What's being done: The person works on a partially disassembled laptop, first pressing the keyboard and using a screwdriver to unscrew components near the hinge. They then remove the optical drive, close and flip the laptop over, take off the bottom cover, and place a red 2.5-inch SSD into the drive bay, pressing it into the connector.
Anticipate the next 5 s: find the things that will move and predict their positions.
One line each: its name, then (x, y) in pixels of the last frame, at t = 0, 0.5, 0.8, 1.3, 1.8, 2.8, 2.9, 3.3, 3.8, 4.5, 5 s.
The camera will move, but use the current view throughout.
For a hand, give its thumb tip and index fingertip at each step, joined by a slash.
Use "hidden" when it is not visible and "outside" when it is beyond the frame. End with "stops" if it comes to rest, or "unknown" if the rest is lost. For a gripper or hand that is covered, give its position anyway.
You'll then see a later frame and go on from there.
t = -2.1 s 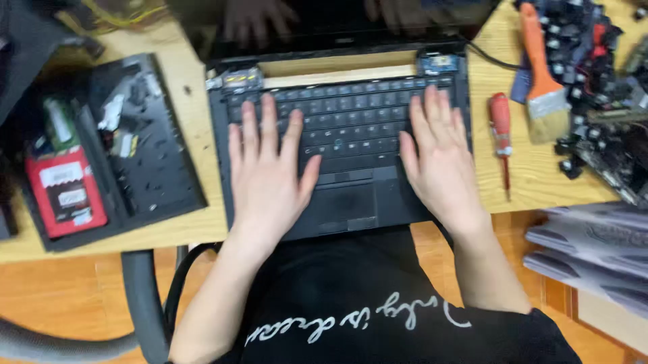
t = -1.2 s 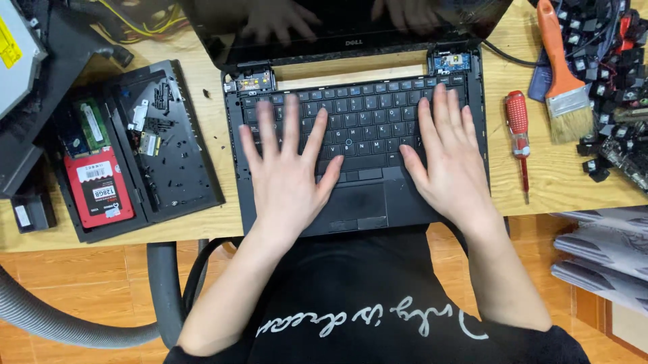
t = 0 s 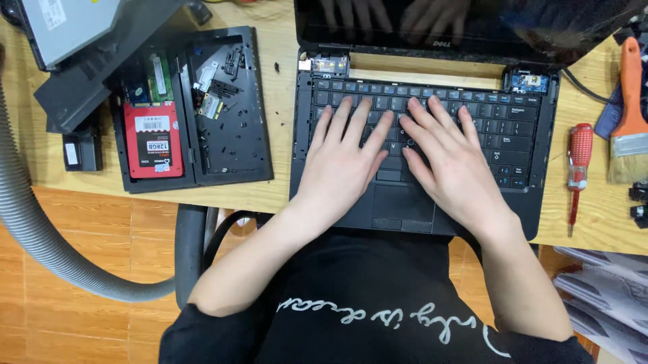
left hand: (382, 152)/(385, 111) (371, 141)/(375, 111) (394, 164)/(395, 144) (395, 162)/(401, 140) (392, 155)/(392, 141) (385, 158)/(386, 133) (384, 159)/(385, 135) (387, 161)/(386, 131) (391, 165)/(390, 139) (401, 155)/(397, 112) (403, 160)/(400, 114)
right hand: (406, 154)/(404, 120) (425, 155)/(438, 114) (432, 160)/(435, 139) (425, 163)/(440, 134) (425, 165)/(437, 141) (434, 161)/(443, 143) (432, 161)/(444, 145) (436, 152)/(436, 150) (281, 118)/(276, 110) (260, 122)/(263, 116) (253, 130)/(254, 117)

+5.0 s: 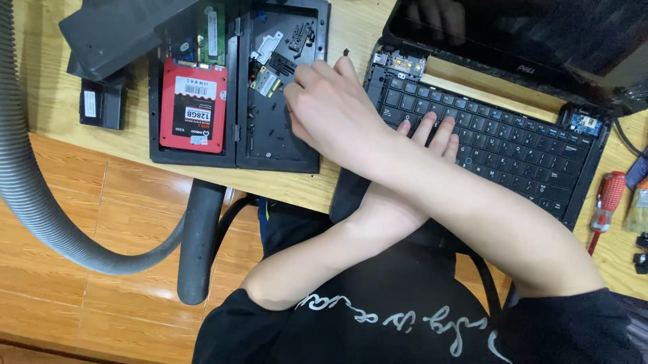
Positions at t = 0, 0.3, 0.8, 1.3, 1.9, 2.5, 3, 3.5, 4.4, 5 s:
red-handled screwdriver: (603, 212) (603, 212) (603, 212) (603, 212) (603, 212) (603, 212) (603, 212) (603, 212) (603, 212) outside
left hand: (444, 179)/(452, 134) (450, 173)/(448, 131) (442, 167)/(437, 119) (440, 188)/(432, 153) (440, 190)/(438, 158) (434, 192)/(429, 158) (429, 170)/(429, 123) (440, 167)/(436, 131) (480, 193)/(491, 184) (480, 207)/(480, 199)
right hand: (296, 117)/(300, 102) (296, 123)/(300, 109) (303, 122)/(307, 117) (310, 128)/(305, 118) (303, 123)/(303, 112) (286, 129)/(282, 118) (259, 122)/(259, 115) (455, 162)/(459, 154) (536, 196)/(531, 177) outside

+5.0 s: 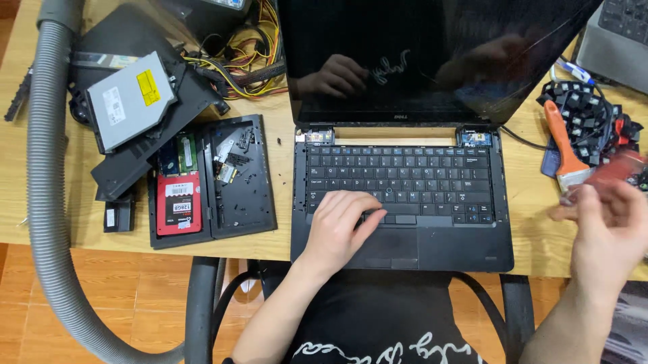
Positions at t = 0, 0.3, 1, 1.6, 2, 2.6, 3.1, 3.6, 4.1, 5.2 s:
red-handled screwdriver: (592, 184) (485, 193) (452, 190) (455, 187) (444, 115) (359, 105) (357, 106) (348, 110) (316, 112) (313, 115)
tiny black screw: hidden hidden (379, 207) (384, 213) (372, 150) (323, 139) (321, 140) (316, 142) (312, 143) (304, 145)
left hand: (383, 213)/(374, 205) (381, 214)/(374, 206) (379, 211)/(369, 205) (385, 219)/(368, 190) (362, 188)/(337, 161) stops
right hand: (574, 189)/(590, 182) (501, 194)/(516, 175) (467, 190)/(469, 174) (470, 187)/(471, 172) (461, 115)/(474, 98) (370, 100)/(374, 87) (369, 101)/(373, 89) (361, 106)/(362, 91) (322, 109)/(326, 94) (309, 116)/(317, 94)

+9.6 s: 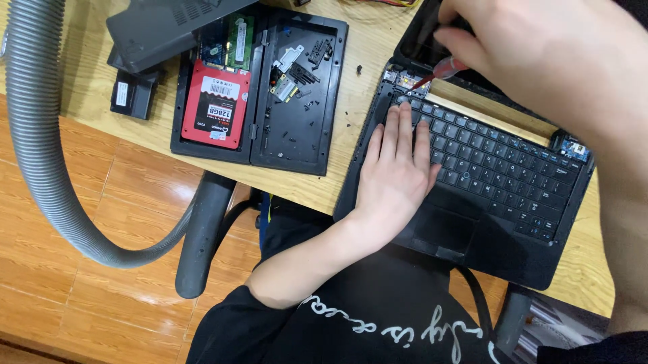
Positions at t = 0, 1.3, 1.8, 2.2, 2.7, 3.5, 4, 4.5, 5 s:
red-handled screwdriver: (449, 67) (450, 63) (457, 64) (453, 64) (474, 59) (517, 251) (500, 266) (515, 249) (514, 224)
left hand: (436, 164)/(420, 119) (436, 164)/(419, 117) (434, 163)/(418, 115) (434, 163)/(417, 116) (397, 182)/(388, 147) (263, 138)/(260, 133) (262, 115)/(259, 109) (334, 142)/(335, 146) (414, 198)/(412, 215)
right hand: (443, 44)/(454, 17) (452, 67)/(465, 35) (460, 68)/(464, 35) (451, 69)/(469, 44) (479, 37)/(496, 35) (556, 242)/(549, 218) (543, 264)/(541, 235) (555, 248)/(549, 231) (549, 226)/(557, 216)

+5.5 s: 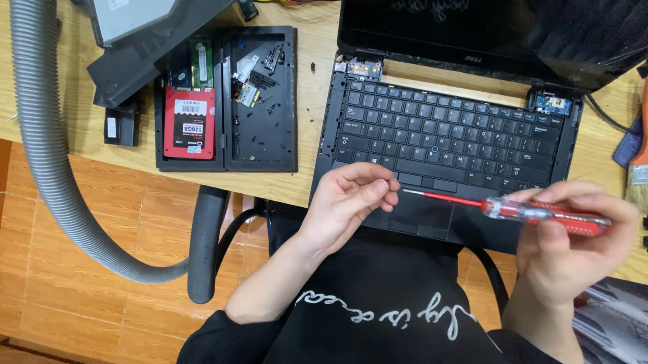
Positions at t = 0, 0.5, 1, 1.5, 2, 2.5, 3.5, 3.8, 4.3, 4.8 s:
red-handled screwdriver: (508, 209) (499, 216) (494, 214) (496, 210) (489, 204) (617, 192) (636, 131) (637, 131) (636, 133) (637, 127)
tiny black screw: (396, 188) (395, 201) (399, 203) (438, 191) (470, 181) (497, 172) (529, 116) (531, 115) (530, 115) (547, 113)
left hand: (380, 185)/(390, 176) (397, 206)/(391, 185) (395, 207)/(396, 187) (390, 222)/(403, 197) (400, 222)/(408, 199) (398, 195)/(412, 175) (506, 183)/(526, 143) stops
right hand: (543, 218)/(569, 211) (539, 225)/(566, 209) (523, 214)/(554, 204) (519, 208)/(546, 181) (508, 200)/(518, 180) (646, 193)/outside outside outside outside (633, 123)/outside

